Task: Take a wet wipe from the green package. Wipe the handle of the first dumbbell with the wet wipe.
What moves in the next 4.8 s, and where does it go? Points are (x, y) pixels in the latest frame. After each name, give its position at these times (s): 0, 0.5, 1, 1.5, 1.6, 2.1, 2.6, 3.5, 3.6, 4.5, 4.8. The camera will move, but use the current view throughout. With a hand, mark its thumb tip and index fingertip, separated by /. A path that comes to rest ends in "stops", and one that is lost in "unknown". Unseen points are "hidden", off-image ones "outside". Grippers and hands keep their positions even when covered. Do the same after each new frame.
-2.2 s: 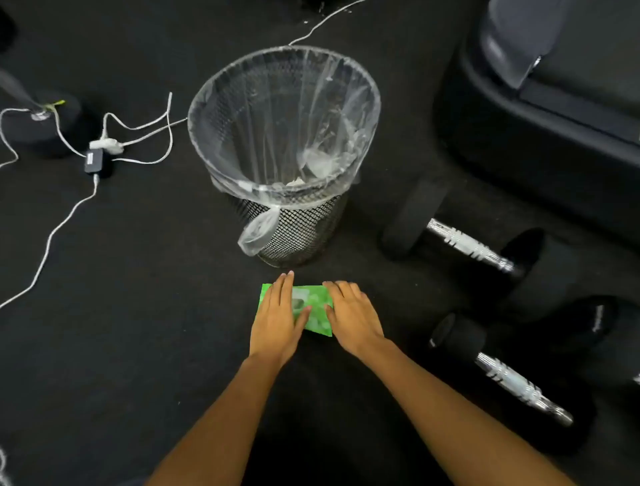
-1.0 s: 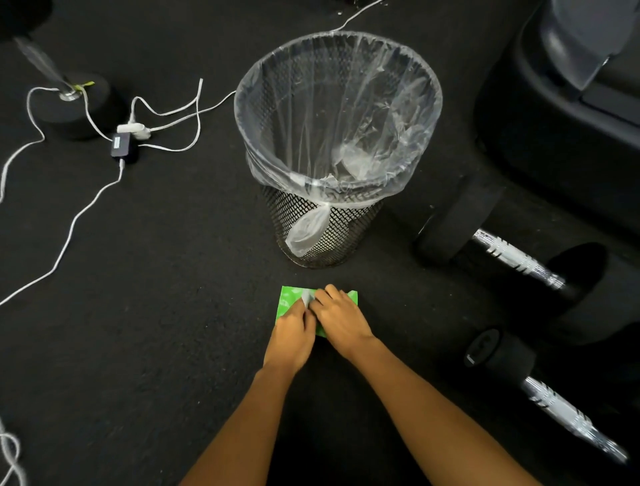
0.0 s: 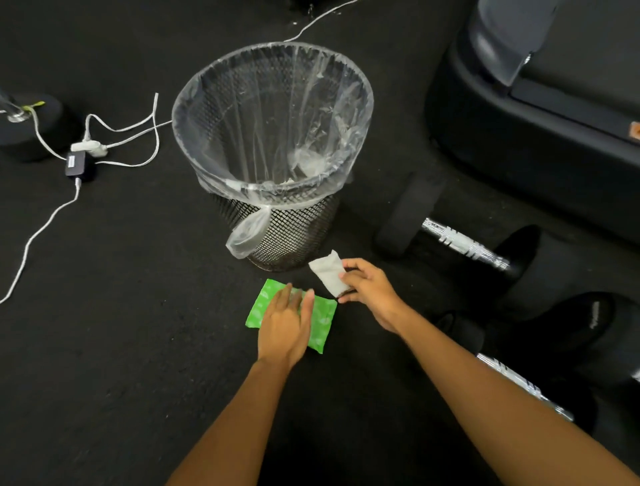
white wet wipe: (331, 274) (408, 241) (461, 217) (445, 236) (443, 235) (430, 227) (429, 224) (433, 227) (445, 233) (432, 227) (430, 225)
green wet wipe package: (293, 315) (324, 324) stops
left hand: (310, 292)/(302, 288) (400, 233)/(397, 223) (449, 181)/(454, 178) (440, 189)/(444, 174) stops
right hand: (341, 276)/(336, 268) (412, 242)/(419, 240) (462, 224)/(469, 199) (447, 229)/(455, 213) (444, 227)/(451, 213) (432, 239)/(434, 223) (432, 229)/(431, 216) (438, 223)/(432, 225) (448, 227)/(441, 228) (432, 239)/(437, 219) (429, 235)/(433, 223)

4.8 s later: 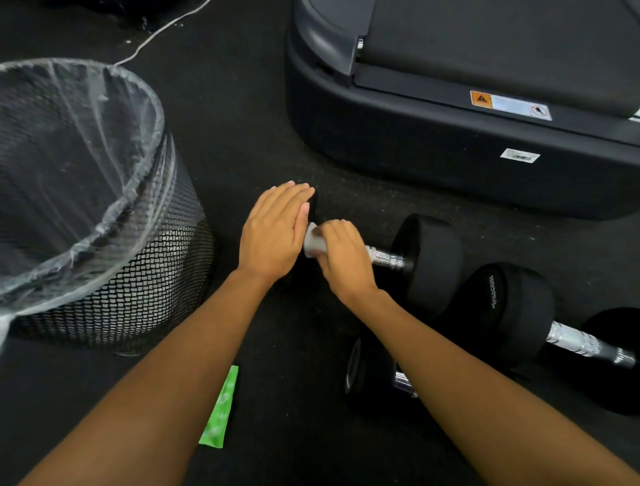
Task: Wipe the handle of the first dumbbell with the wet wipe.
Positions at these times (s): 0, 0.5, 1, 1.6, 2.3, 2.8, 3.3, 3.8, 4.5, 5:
white wet wipe: (315, 241) (324, 238) (318, 241) (316, 243) (319, 241) (323, 240) (318, 244) (310, 242) (331, 245) (337, 247)
right hand: (317, 252)/(317, 238) (332, 230)/(329, 237) (325, 238)/(322, 234) (325, 259)/(320, 238) (323, 237)/(325, 239) (327, 236)/(324, 239) (317, 236)/(315, 227) (321, 261)/(312, 242) (334, 236)/(331, 236) (335, 237)/(334, 236)

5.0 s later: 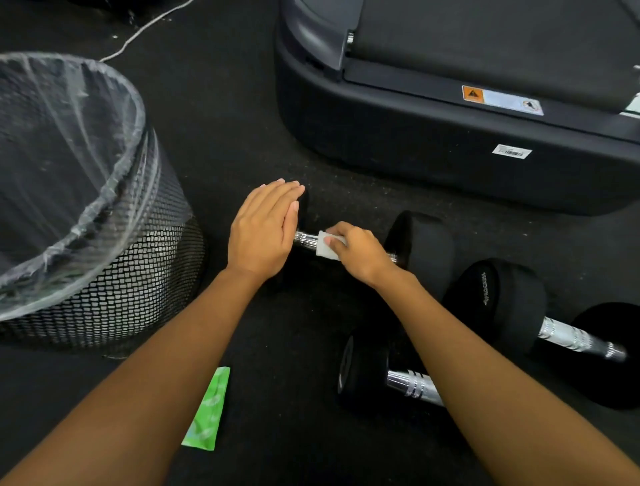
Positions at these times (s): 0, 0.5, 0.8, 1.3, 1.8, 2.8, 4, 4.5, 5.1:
white wet wipe: (329, 246) (324, 243) (317, 242) (308, 241) (305, 237) (311, 237) (315, 242) (326, 241) (310, 238)
right hand: (327, 235)/(326, 234) (324, 254)/(322, 227) (321, 253)/(319, 230) (311, 229)/(311, 233) (311, 225)/(309, 236) (316, 219)/(318, 234) (321, 258)/(320, 237) (326, 227)/(329, 241) (313, 225)/(317, 235)

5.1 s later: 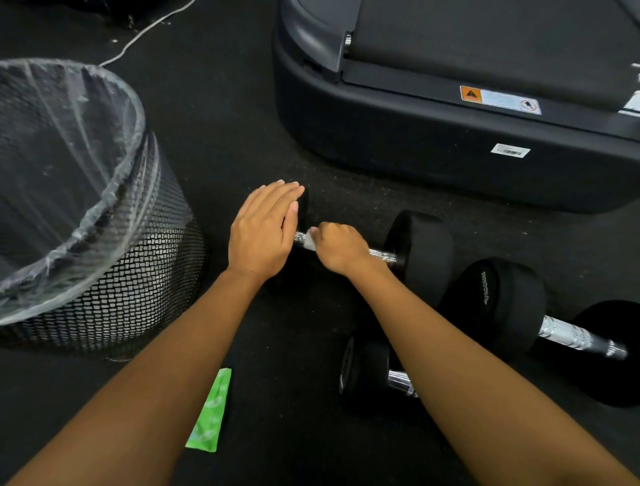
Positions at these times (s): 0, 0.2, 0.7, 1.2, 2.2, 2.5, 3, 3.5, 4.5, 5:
white wet wipe: (310, 240) (316, 242) (318, 245) (318, 246) (308, 242) (323, 245) (319, 238) (316, 245) stops
right hand: (313, 226)/(317, 236) (314, 231)/(316, 236) (314, 235)/(310, 232) (312, 245)/(313, 228) (305, 235)/(305, 233) (320, 236)/(320, 234) (321, 223)/(328, 241) (311, 241)/(313, 227) (320, 231)/(322, 237) (314, 233)/(314, 227)

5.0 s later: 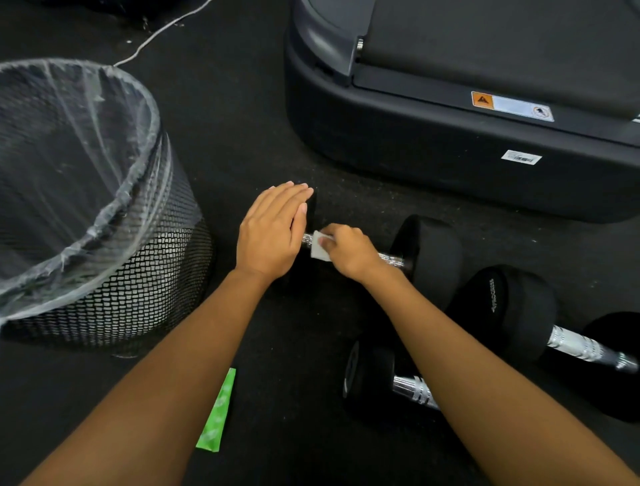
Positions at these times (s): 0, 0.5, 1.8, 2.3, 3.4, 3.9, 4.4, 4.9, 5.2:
white wet wipe: (322, 246) (312, 243) (341, 252) (360, 261) (383, 259) (393, 264) (387, 267) (377, 264) (393, 268)
left hand: (300, 202)/(305, 186) (299, 203)/(305, 186) (307, 204)/(307, 188) (348, 261)/(368, 232) (384, 245)/(375, 249) (395, 254)/(386, 256) (389, 263)/(391, 250) (372, 273)/(378, 251) (378, 278)/(387, 263)
right hand: (322, 236)/(321, 230) (315, 254)/(315, 234) (341, 245)/(345, 228) (419, 217)/(418, 205) (430, 230)/(425, 215) stops

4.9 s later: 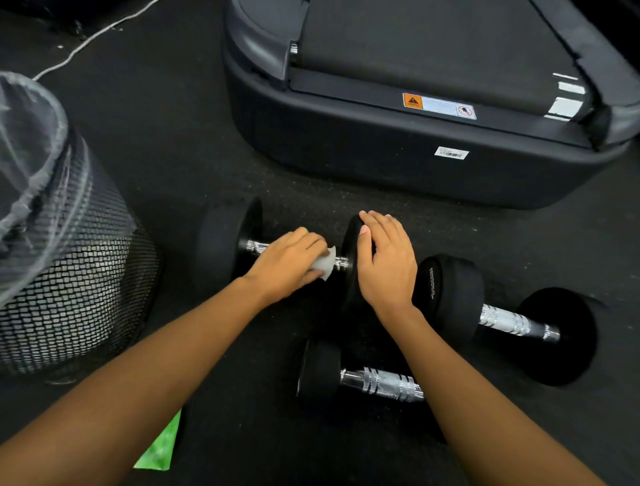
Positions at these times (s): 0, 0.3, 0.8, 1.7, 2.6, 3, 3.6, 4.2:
white wet wipe: (324, 263) (340, 264) (336, 265) (341, 261) (341, 262) (341, 264) (328, 263) (337, 264)
left hand: (320, 271)/(324, 249) (327, 275)/(333, 260) (328, 272)/(332, 256) (340, 251)/(341, 253) (337, 256)/(337, 250) (338, 262)/(338, 251) (320, 276)/(324, 260) (332, 266)/(334, 247)

